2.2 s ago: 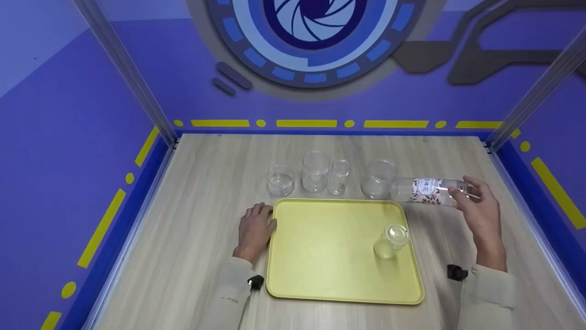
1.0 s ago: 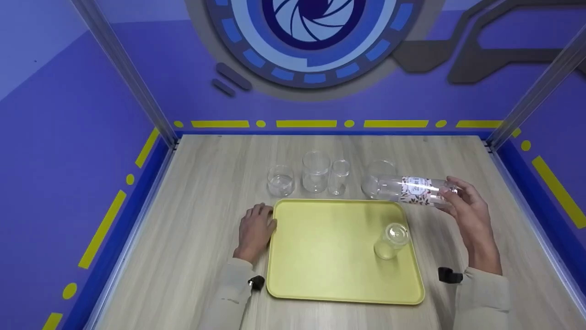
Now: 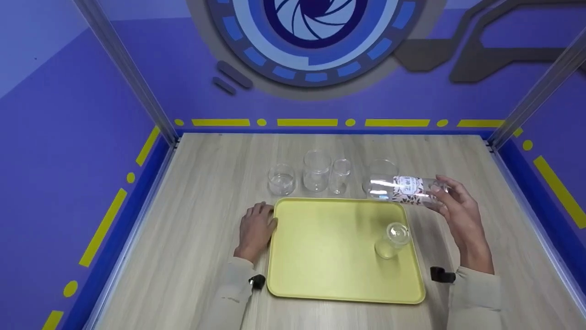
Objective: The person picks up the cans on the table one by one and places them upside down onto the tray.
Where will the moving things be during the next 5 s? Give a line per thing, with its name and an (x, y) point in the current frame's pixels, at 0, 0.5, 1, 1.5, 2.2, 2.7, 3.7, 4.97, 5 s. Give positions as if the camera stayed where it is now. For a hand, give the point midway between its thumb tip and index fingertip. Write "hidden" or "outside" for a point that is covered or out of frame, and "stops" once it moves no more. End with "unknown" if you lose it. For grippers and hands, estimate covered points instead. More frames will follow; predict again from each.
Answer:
tall clear can with floral label: (409, 190) (404, 190) (398, 192) (389, 193) (384, 195) (382, 195) (378, 196) (374, 195) (373, 195)
left hand: (279, 216) (279, 216) (279, 216) (279, 216) (279, 217) (278, 216) (290, 197) (317, 187) (317, 187)
right hand: (435, 186) (430, 186) (426, 187) (417, 187) (412, 188) (412, 188) (407, 188) (402, 187) (402, 187)

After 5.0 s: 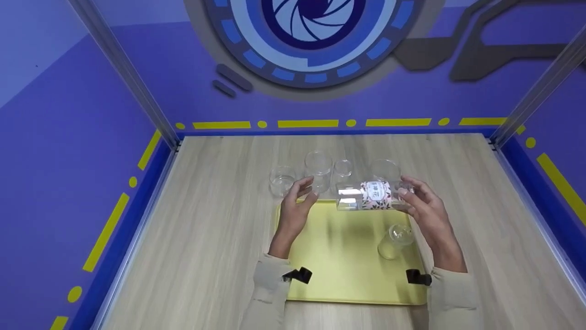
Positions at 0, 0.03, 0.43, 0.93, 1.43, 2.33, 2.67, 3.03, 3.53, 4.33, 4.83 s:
tall clear can with floral label: (375, 195) (375, 195) (373, 195) (370, 196) (368, 196) (364, 197) (360, 198) (355, 200) (344, 200) (327, 201) (322, 201)
left hand: (318, 189) (318, 188) (327, 189) (341, 191) (342, 192) (340, 193) (337, 194) (334, 195) (326, 195) (313, 196) (309, 195)
right hand: (404, 187) (404, 187) (403, 187) (400, 188) (399, 188) (395, 189) (404, 188) (411, 188) (416, 190) (418, 199) (417, 205)

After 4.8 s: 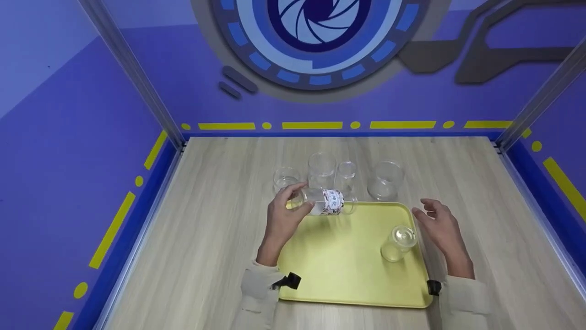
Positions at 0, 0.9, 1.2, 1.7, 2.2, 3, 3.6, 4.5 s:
tall clear can with floral label: (325, 202) (314, 200) (310, 200) (307, 201) (305, 204) (301, 205) (299, 206) (296, 206)
left hand: (312, 196) (304, 195) (302, 194) (300, 194) (300, 194) (300, 194) (305, 194) (306, 194)
right hand: (421, 207) (420, 218) (420, 220) (417, 225) (416, 229) stops

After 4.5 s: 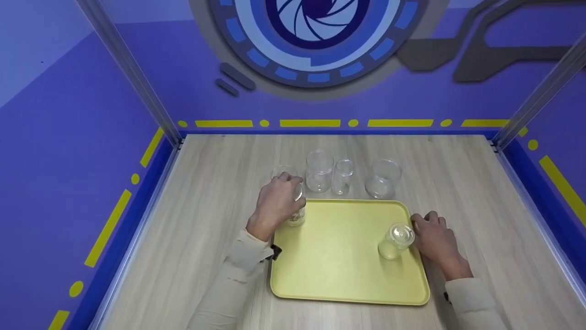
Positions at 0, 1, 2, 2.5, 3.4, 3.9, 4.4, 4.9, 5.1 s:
left hand: (304, 192) (308, 194) (311, 187) (296, 168) (292, 165) (294, 167) (295, 168) stops

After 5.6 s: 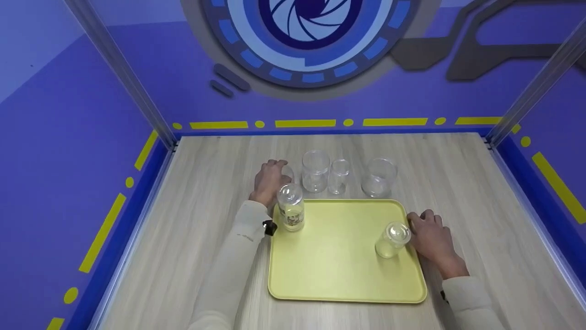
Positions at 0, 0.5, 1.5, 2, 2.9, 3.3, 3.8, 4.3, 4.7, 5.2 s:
short wide clear can: (281, 179) (281, 180) (281, 179) (280, 176) (279, 171) (280, 168) (281, 165) (283, 162) (286, 161) (290, 163)
left hand: (291, 174) (293, 174) (291, 175) (290, 170) (283, 163) (282, 161) (283, 158) (284, 157) stops

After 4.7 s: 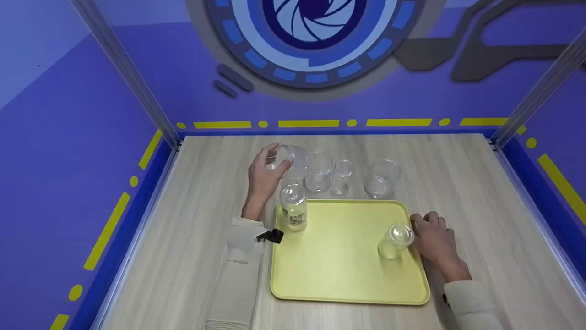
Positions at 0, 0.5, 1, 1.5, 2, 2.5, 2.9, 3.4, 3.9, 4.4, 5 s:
short wide clear can: (289, 161) (293, 163) (298, 166) (301, 171) (307, 177) (313, 181) (315, 182) (316, 183) stops
left hand: (288, 156) (291, 157) (292, 160) (294, 164) (300, 170) (304, 175) (306, 177) stops
right hand: (412, 227) (412, 228) (412, 228) (411, 228) (411, 228) (411, 228) (411, 228) (413, 227) (425, 218) (426, 208) (419, 202)

